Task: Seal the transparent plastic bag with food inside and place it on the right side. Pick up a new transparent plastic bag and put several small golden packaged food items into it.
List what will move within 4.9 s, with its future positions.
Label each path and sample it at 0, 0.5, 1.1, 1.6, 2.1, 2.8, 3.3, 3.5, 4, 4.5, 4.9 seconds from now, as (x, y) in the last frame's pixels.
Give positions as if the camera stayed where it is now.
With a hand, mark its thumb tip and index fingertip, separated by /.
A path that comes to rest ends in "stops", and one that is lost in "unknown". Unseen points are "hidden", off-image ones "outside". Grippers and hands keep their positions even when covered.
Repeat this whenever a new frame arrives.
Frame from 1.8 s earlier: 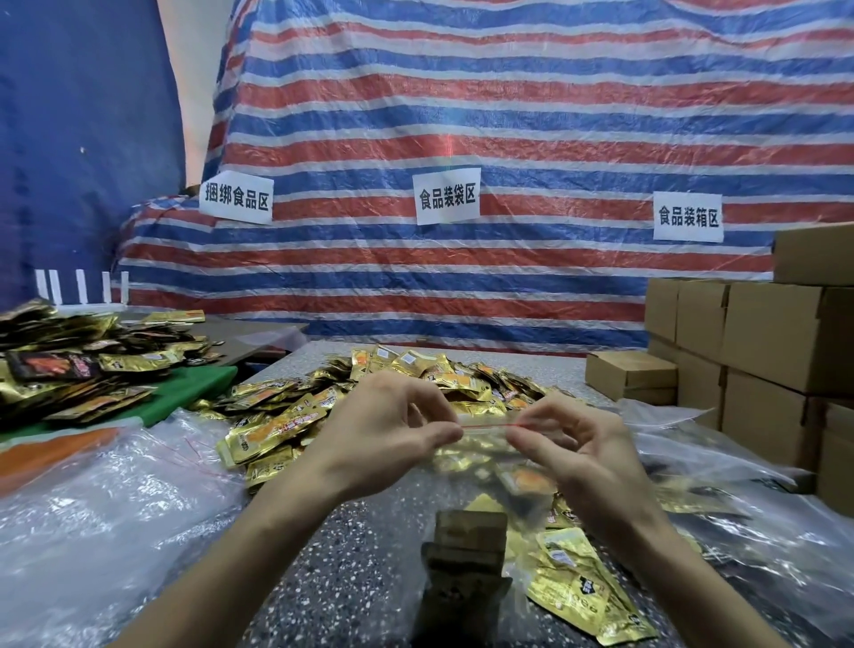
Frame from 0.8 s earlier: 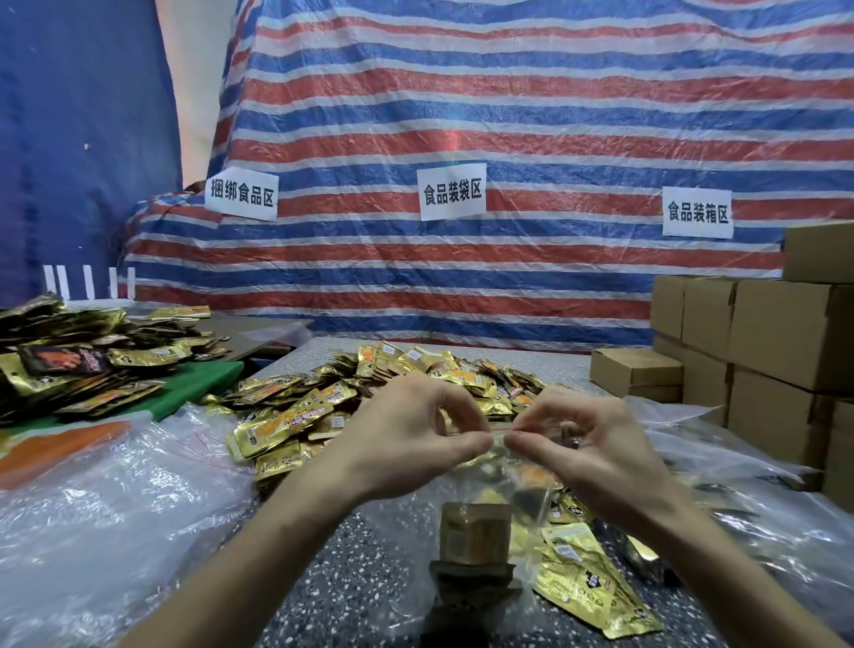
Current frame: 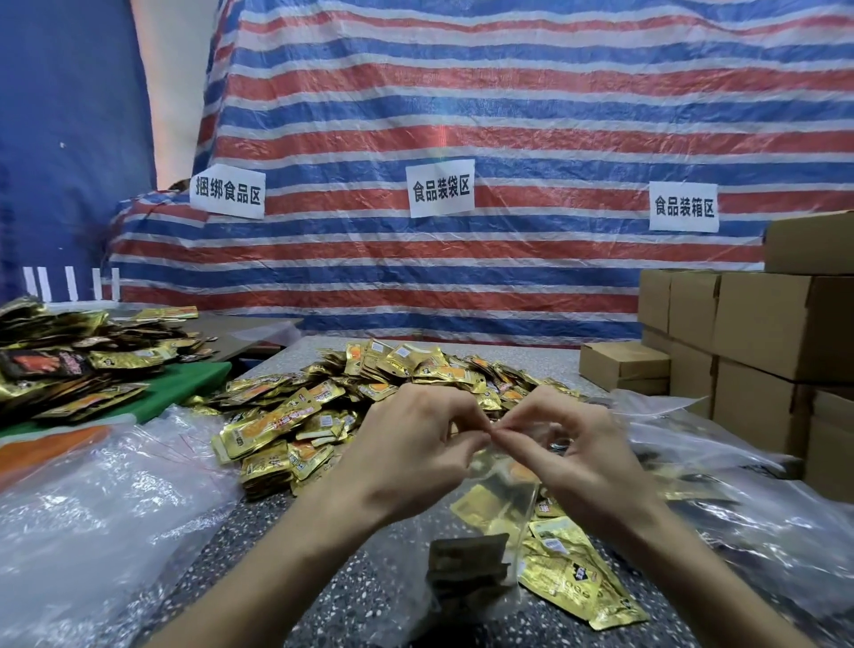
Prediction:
clear zip bag with gold snack packets: (460, 537) (463, 529) (435, 519) (448, 516) (459, 554) (481, 487) (594, 351) (611, 419) (543, 439) stops
clear zip bag: hidden hidden hidden hidden hidden hidden hidden hidden hidden (86, 534) (106, 523)
left hand: (494, 432)/(491, 439) (471, 432)/(461, 438) (423, 429)/(421, 433) (422, 430)/(426, 429) (434, 439)/(430, 459) (422, 372)/(433, 390) (479, 396)/(484, 385) (469, 427)/(478, 418) (436, 476)/(444, 468) (213, 512)/(198, 506) (217, 520)/(188, 542)
right hand: (490, 437)/(495, 440) (491, 432)/(496, 440) (485, 439)/(491, 446) (460, 426)/(464, 439) (438, 436)/(433, 437) (529, 415)/(533, 441) (647, 354)/(646, 352) (656, 408)/(668, 408) (494, 418)/(507, 406) (466, 472)/(461, 463) (465, 477)/(458, 470)

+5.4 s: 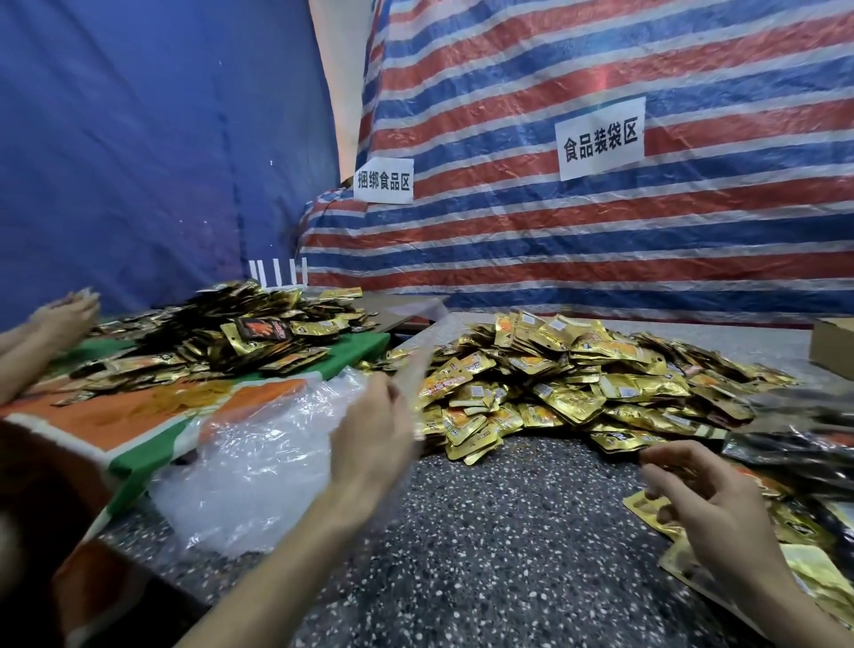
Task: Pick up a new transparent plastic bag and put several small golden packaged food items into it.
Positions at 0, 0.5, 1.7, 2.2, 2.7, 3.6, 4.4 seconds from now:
clear zip bag: (394, 414) (599, 459) (600, 521) (589, 510) (591, 493) (636, 487) (633, 508)
bundle of gold snack packets: (430, 428) (430, 428) (430, 428) (430, 428) (430, 428) (421, 423) (490, 364)
left hand: (411, 388)/(414, 401) (629, 481)/(644, 480) (639, 490)/(630, 519) (647, 505)/(637, 520) (588, 472)/(588, 497) (424, 448)/(421, 410) (460, 327)/(479, 351)
right hand: (643, 470)/(637, 464) (673, 448)/(645, 465) (635, 507)/(625, 518) (621, 498)/(645, 517) (660, 496)/(694, 511) (738, 480)/(710, 462) (726, 456)/(738, 480)

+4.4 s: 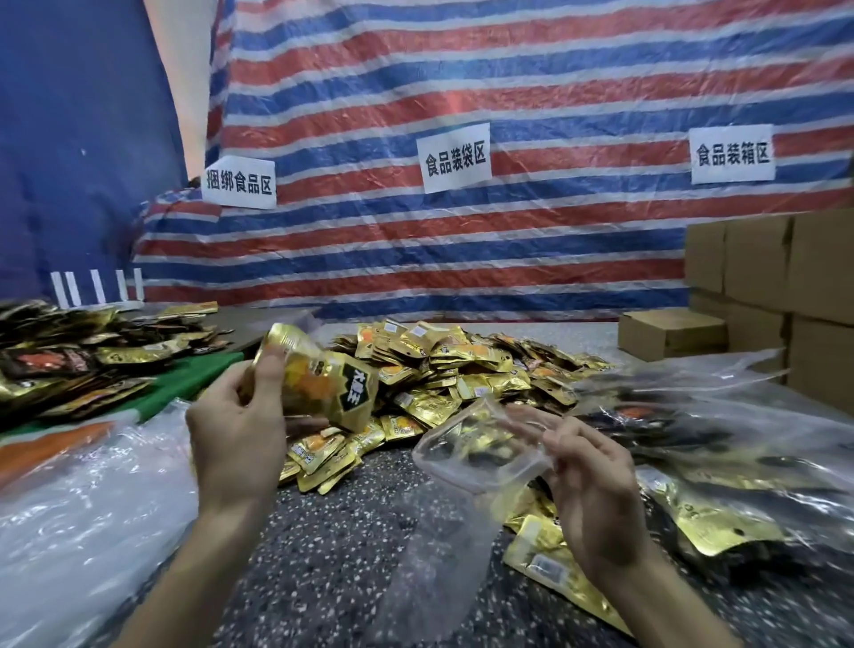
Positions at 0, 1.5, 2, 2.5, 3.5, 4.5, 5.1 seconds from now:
clear zip bag: (456, 514) (494, 473) (500, 474) (506, 475) (503, 503) (468, 517) (439, 472)
bundle of gold snack packets: (318, 381) (500, 526) (513, 525) (526, 524) (511, 571) (465, 599) (410, 565)
bundle of gold snack packets: hidden hidden hidden (471, 354) (515, 497) (487, 532) (459, 487)
left hand: (279, 342)/(308, 367) (451, 355)/(463, 335) unknown
right hand: (539, 443)/(547, 465) (572, 417)/(560, 427) unknown

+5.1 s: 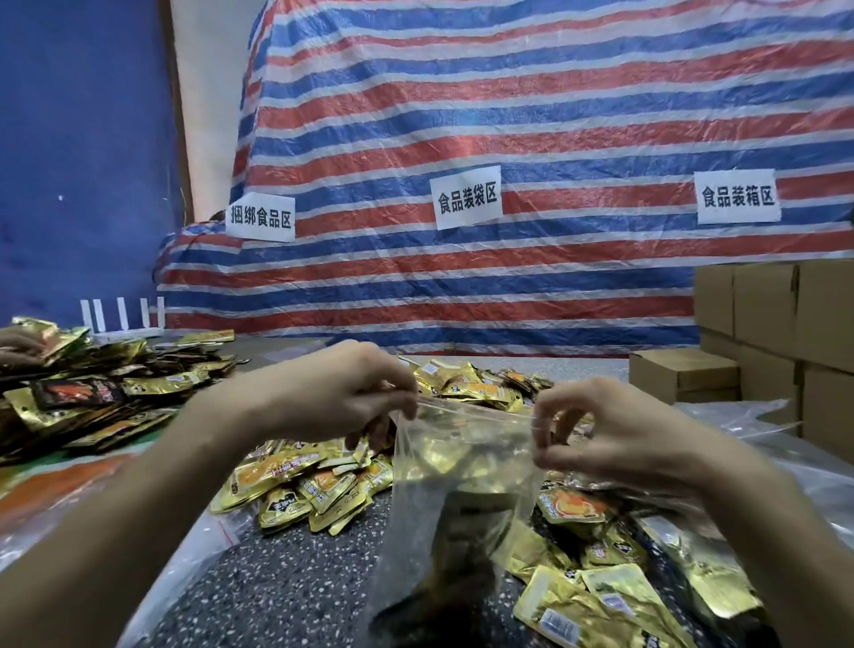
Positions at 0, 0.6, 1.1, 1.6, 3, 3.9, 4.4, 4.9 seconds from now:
clear zip bag: (451, 521) (452, 447) (470, 427) (470, 403) (471, 424) (464, 424) (462, 423) (477, 417)
bundle of gold snack packets: (424, 615) (450, 542) (467, 536) (466, 513) hidden hidden (458, 540) (454, 528)
bundle of gold snack packets: (470, 537) (493, 498) (488, 479) (495, 458) (503, 510) (502, 506) (479, 489) (475, 493)
left hand: (419, 400)/(417, 420) (421, 395)/(425, 395) (424, 381)/(429, 360) (427, 353)/(421, 338) (452, 402)/(450, 402) (448, 395)/(442, 402) (414, 385)/(404, 393) (434, 378)/(431, 387)
right hand: (524, 460)/(535, 453) (557, 430)/(544, 425) (558, 409)/(547, 406) (564, 391)/(561, 385) (445, 395)/(449, 399) (462, 393)/(473, 402) (537, 407)/(542, 415) (503, 422)/(507, 399)

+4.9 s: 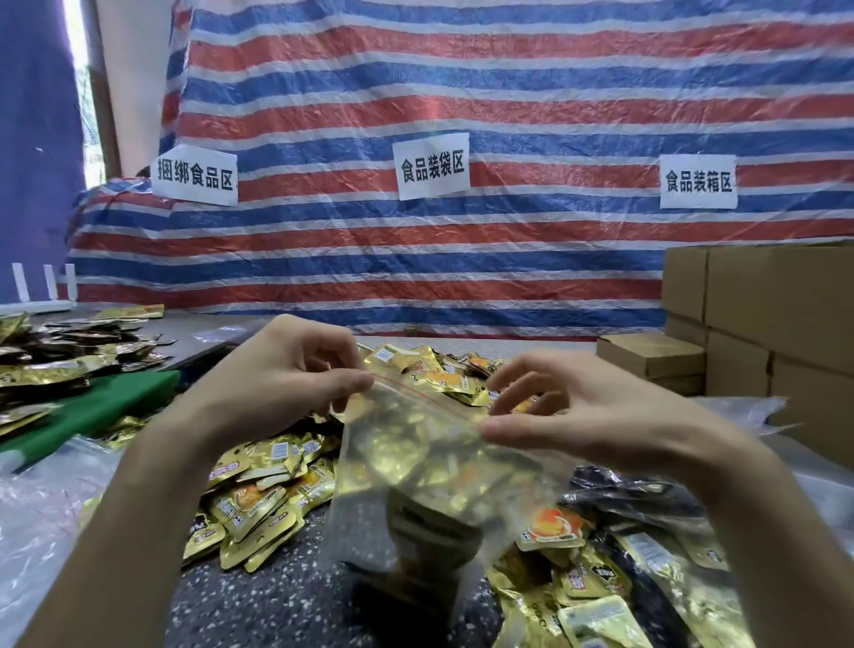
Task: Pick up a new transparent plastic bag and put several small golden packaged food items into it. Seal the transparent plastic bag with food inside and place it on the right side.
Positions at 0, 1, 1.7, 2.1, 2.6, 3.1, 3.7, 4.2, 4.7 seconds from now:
clear zip bag: (434, 494) (688, 413) (683, 448) stops
clear zip bag: hidden hidden outside outside outside outside (374, 434) (418, 453) (435, 528)
left hand: (380, 378)/(376, 391) (487, 441)/(484, 448) (398, 448)/(395, 441) (83, 583)/(79, 572) (66, 558)/(38, 568) outside (449, 368)/(439, 360) (466, 366)/(457, 405) (481, 399)/(476, 432)
right hand: (471, 445)/(474, 405) (705, 414)/(707, 412) (447, 420)/(459, 425) (428, 471)/(428, 469) (445, 465)/(444, 465) (447, 461)/(444, 460) (479, 319)/(467, 395) (476, 397)/(467, 420) (442, 433)/(456, 454)

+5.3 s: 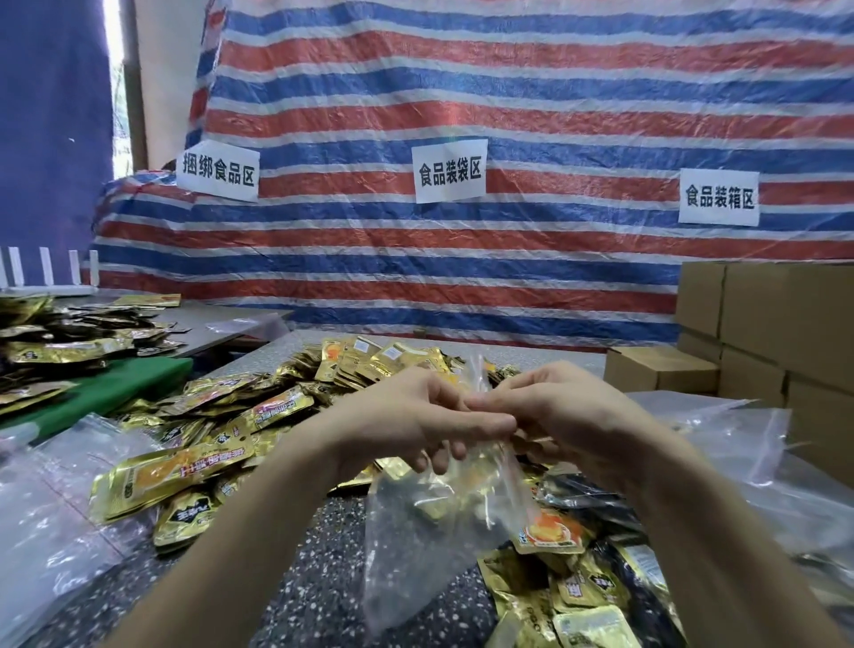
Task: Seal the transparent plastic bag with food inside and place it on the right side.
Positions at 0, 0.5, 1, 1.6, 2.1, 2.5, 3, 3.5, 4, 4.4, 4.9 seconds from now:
clear zip bag: (440, 508) (445, 522) (412, 501) (401, 488) (442, 427) (489, 438) (508, 489) (479, 490) (465, 491) (493, 526) (476, 510)
bundle of gold snack packets: (454, 492) (454, 492) (454, 492) (454, 492) (454, 492) (454, 492) (456, 483) (445, 322) (429, 339) (459, 425) (477, 514)
left hand: (513, 428)/(484, 446) (474, 435)/(473, 455) (467, 403)/(483, 418) (461, 405)/(470, 409) (401, 353)/(380, 383) (429, 340)/(413, 382) (442, 456)/(436, 465) (358, 274)/(390, 292) (371, 266)/(395, 293) (439, 340)/(456, 368) (448, 405)/(427, 411)
right hand: (461, 407)/(477, 432) (446, 413)/(481, 434) (474, 391)/(457, 412) (481, 405)/(465, 414) (534, 382)/(546, 392) (565, 373)/(564, 383) (552, 378)/(556, 394) (515, 391)/(523, 407) (517, 373)/(523, 388) (479, 362)/(496, 376) (496, 332)/(502, 349)

